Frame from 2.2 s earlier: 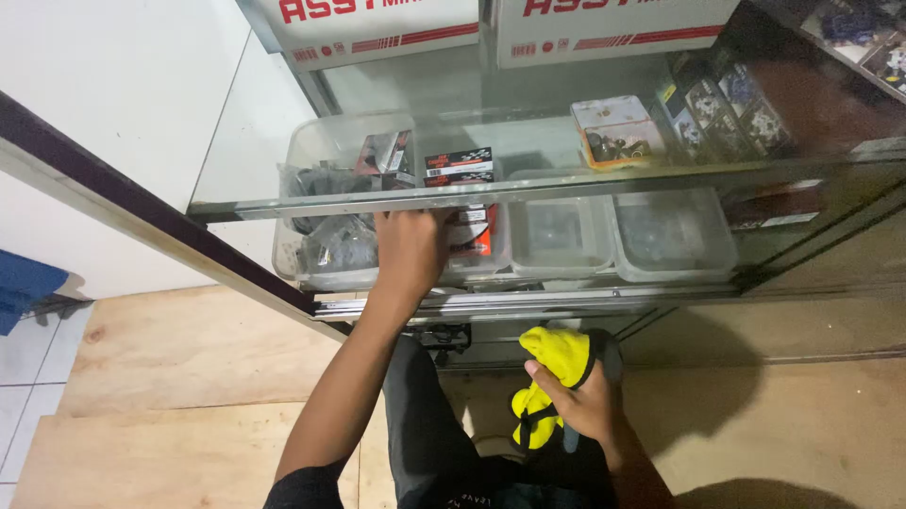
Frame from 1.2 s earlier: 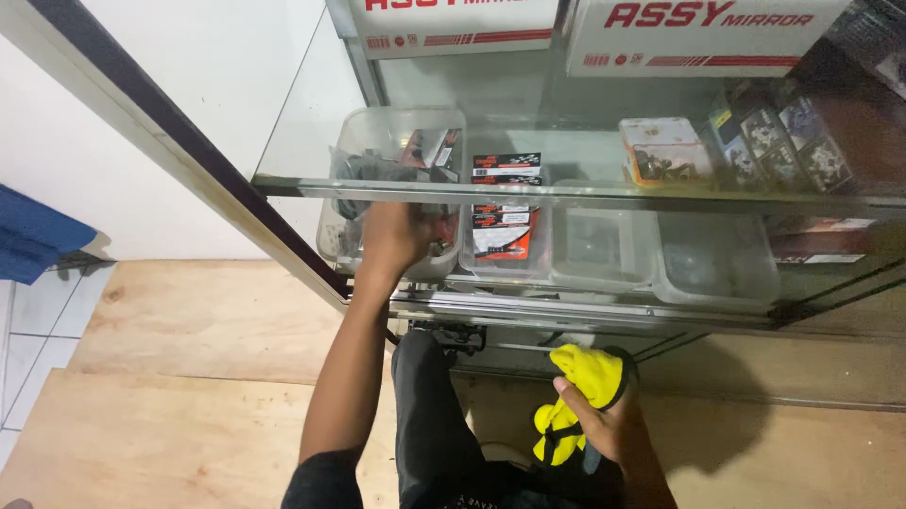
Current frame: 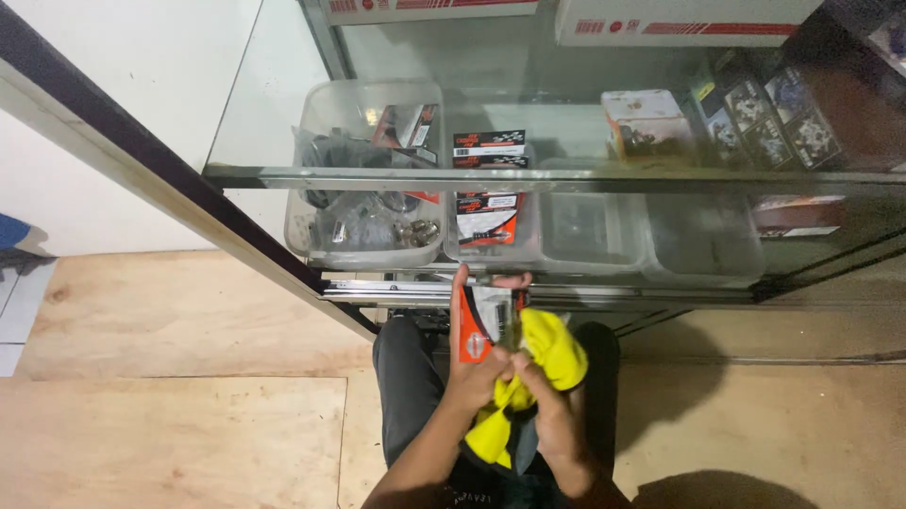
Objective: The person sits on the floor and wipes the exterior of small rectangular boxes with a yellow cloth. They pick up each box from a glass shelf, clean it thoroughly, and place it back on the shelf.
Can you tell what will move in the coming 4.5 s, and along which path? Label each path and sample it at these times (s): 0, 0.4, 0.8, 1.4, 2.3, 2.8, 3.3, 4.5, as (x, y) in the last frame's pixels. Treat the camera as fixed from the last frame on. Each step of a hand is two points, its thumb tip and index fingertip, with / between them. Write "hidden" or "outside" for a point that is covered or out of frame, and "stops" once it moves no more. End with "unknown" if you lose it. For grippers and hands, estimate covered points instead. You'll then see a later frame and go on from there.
yellow cloth with black trim: (544, 362) (531, 372) (503, 393) (511, 390) (503, 407) (520, 388) (534, 372) (571, 354)
orange, white and black parts packet: (488, 322) (468, 315) (469, 315) (475, 319) (471, 326) (470, 331) (475, 337) (501, 344)
left hand: (513, 351)/(461, 263) (407, 314)/(465, 259) (404, 313)/(463, 274) (406, 322)/(466, 288) (398, 330)/(464, 295) (403, 333)/(464, 293) (410, 329)/(468, 290) (435, 312)/(508, 296)
right hand: (520, 364)/(529, 328) (517, 393)/(526, 372) (519, 406)/(517, 373) (510, 424)/(506, 401) (495, 434)/(494, 424) (507, 419)/(504, 386) (525, 400)/(521, 372) (547, 376)/(542, 312)

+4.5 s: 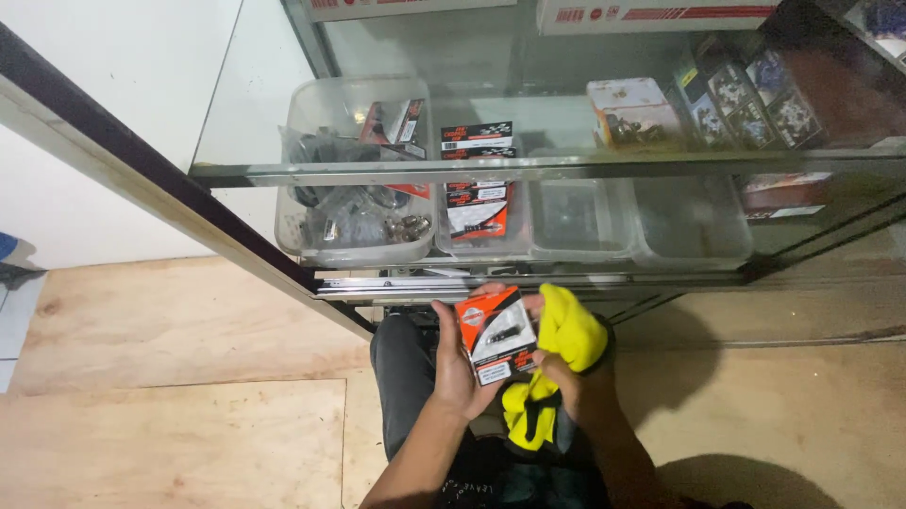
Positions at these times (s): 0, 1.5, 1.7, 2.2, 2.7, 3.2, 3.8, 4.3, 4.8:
yellow cloth with black trim: (566, 342) (506, 388) (513, 381) (544, 353) (545, 361) (548, 355) (553, 353) (528, 372) (545, 365)
orange, white and black parts packet: (497, 334) (477, 323) (473, 321) (480, 335) (475, 336) (489, 348) (493, 348) (471, 319) (481, 333)
left hand: (431, 303)/(503, 286) (417, 314)/(467, 279) (413, 312)/(463, 277) (425, 309)/(484, 278) (416, 309)/(481, 282) (438, 311)/(509, 292) (449, 277)/(541, 303) (421, 307)/(472, 268) (424, 307)/(491, 276)
right hand: (543, 364)/(536, 301) (507, 418)/(497, 408) (513, 411)/(502, 378) (534, 383)/(526, 367) (538, 394)/(530, 376) (542, 390)/(533, 378) (550, 387)/(530, 341) (518, 399)/(520, 373) (542, 399)/(534, 378)

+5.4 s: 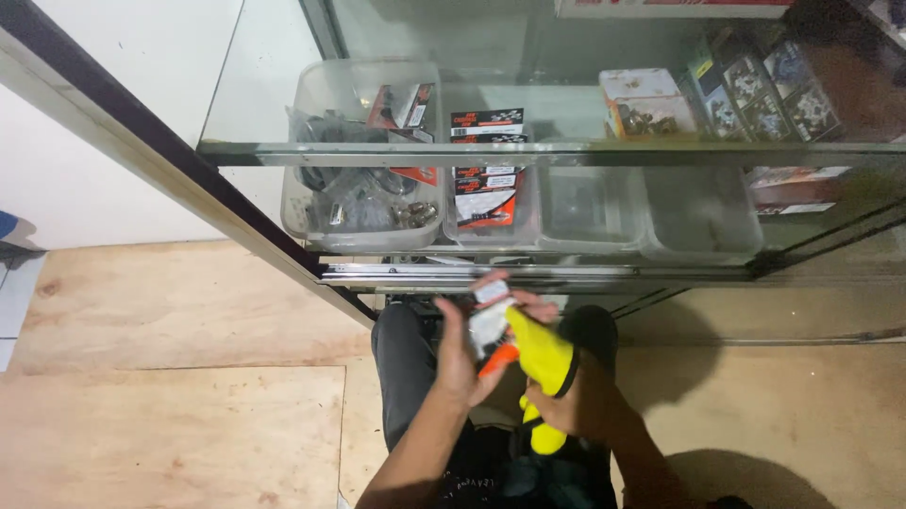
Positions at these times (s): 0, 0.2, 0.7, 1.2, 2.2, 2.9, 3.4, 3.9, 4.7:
yellow cloth with black trim: (542, 359) (547, 356) (563, 372) (557, 366) (538, 394) (555, 385) (536, 389) (555, 370) (549, 373)
orange, white and black parts packet: (491, 328) (497, 329) (504, 347) (520, 337) (542, 339) (512, 334) (517, 330) (507, 338) (506, 331)
left hand: (430, 302)/(507, 271) (444, 303)/(517, 274) (441, 336)/(548, 307) (479, 344)/(561, 313) (522, 318)/(571, 334) (451, 295)/(532, 283) (455, 298)/(544, 287) (440, 327)/(520, 282) (443, 333)/(519, 277)
right hand: (534, 397)/(530, 383) (533, 393)/(524, 381) (564, 409)/(549, 399) (571, 400)/(551, 326) (561, 423)/(544, 398) (566, 419)/(567, 376) (540, 425)/(525, 392) (543, 402)/(537, 407) (534, 393)/(526, 373)

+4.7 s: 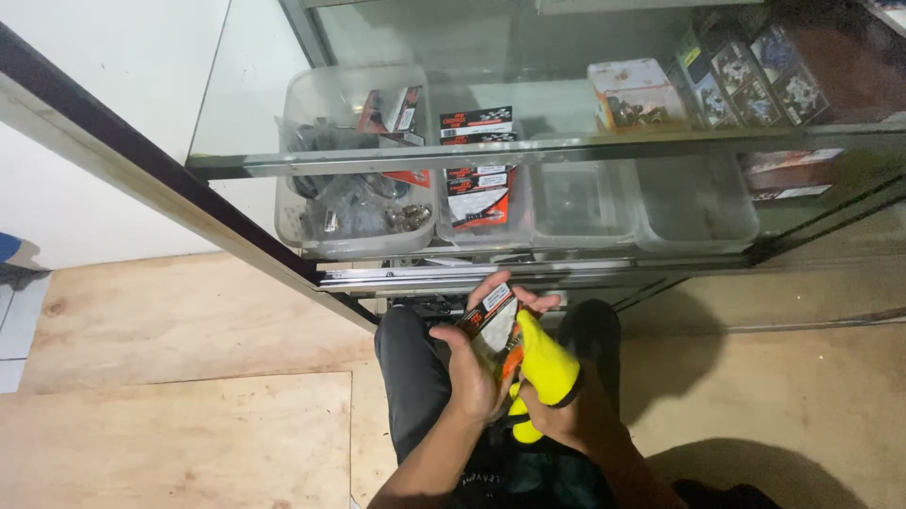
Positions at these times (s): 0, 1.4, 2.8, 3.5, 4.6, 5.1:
yellow cloth with black trim: (545, 368) (523, 376) (510, 390) (568, 365) (545, 367) (528, 374)
orange, white and black parts packet: (495, 328) (523, 321) (502, 319) (503, 331) (496, 318) (494, 314)
left hand: (432, 334)/(506, 273) (470, 323)/(539, 295) (422, 342)/(505, 278) (536, 365)/(527, 284) (438, 326)/(481, 299) (418, 316)/(478, 279)
right hand: (532, 389)/(522, 369) (513, 406)/(514, 381) (504, 416)/(502, 403) (554, 401)/(549, 365) (530, 374)/(542, 341) (531, 387)/(528, 373)

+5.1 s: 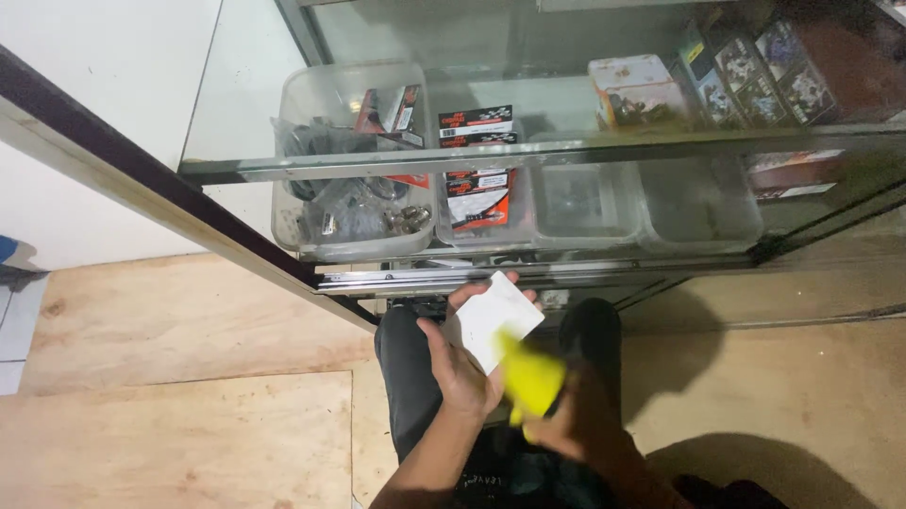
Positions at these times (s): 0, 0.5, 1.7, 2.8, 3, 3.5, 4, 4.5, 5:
yellow cloth with black trim: (529, 378) (548, 348) (525, 360) (562, 358) (584, 341) (589, 357) (579, 346) (578, 352) (589, 312)
orange, white and black parts packet: (494, 322) (489, 331) (490, 329) (510, 355) (519, 370) (521, 397) (521, 395) (508, 378) (520, 302)
left hand: (416, 326)/(477, 286) (425, 322)/(500, 280) (421, 313)/(494, 283) (523, 368)/(526, 350) (514, 389)/(529, 363) (505, 406)/(529, 380) (507, 394)/(522, 359) (497, 377)/(519, 348) (523, 331)/(513, 274)
right hand: (532, 390)/(529, 376) (529, 391)/(536, 363) (525, 397)/(527, 363) (574, 398)/(569, 365) (581, 380)/(584, 341) (602, 392)/(589, 345) (593, 384)/(577, 335) (595, 393)/(576, 348) (558, 323)/(566, 307)

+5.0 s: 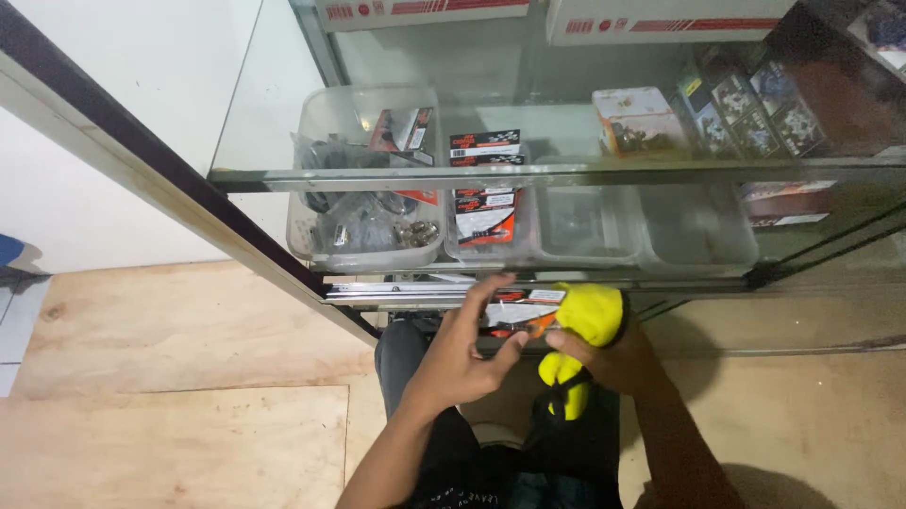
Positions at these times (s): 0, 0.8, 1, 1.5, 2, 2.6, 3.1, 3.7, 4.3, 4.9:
yellow cloth with black trim: (586, 325) (590, 333) (592, 337) (592, 338) (601, 352) (598, 359) (550, 348) (533, 352) (517, 386) (529, 365)
orange, white and black parts packet: (521, 312) (503, 220) (502, 222) (494, 229) (477, 235) stops
orange, white and black parts packet: (401, 130) (401, 130) (401, 130) (401, 130) (401, 130) (387, 135) (479, 326) (443, 347) (441, 333) (441, 335)
left hand: (523, 339)/(516, 284) (478, 244)/(508, 205) (475, 241)/(500, 214) (462, 226)/(479, 200) (405, 199)/(377, 126) (388, 166)/(389, 113) (473, 354)/(499, 306) (414, 349)/(455, 295) (388, 345)/(433, 281) (390, 347)/(436, 285)
right hand: (557, 335)/(564, 320) (545, 325)/(560, 300) (552, 331)/(557, 307) (564, 339)/(563, 317) (571, 351)/(561, 338) (576, 360)/(568, 343) (534, 366)/(525, 321) (507, 361)/(513, 336) (510, 414)/(503, 393) (513, 406)/(510, 383)

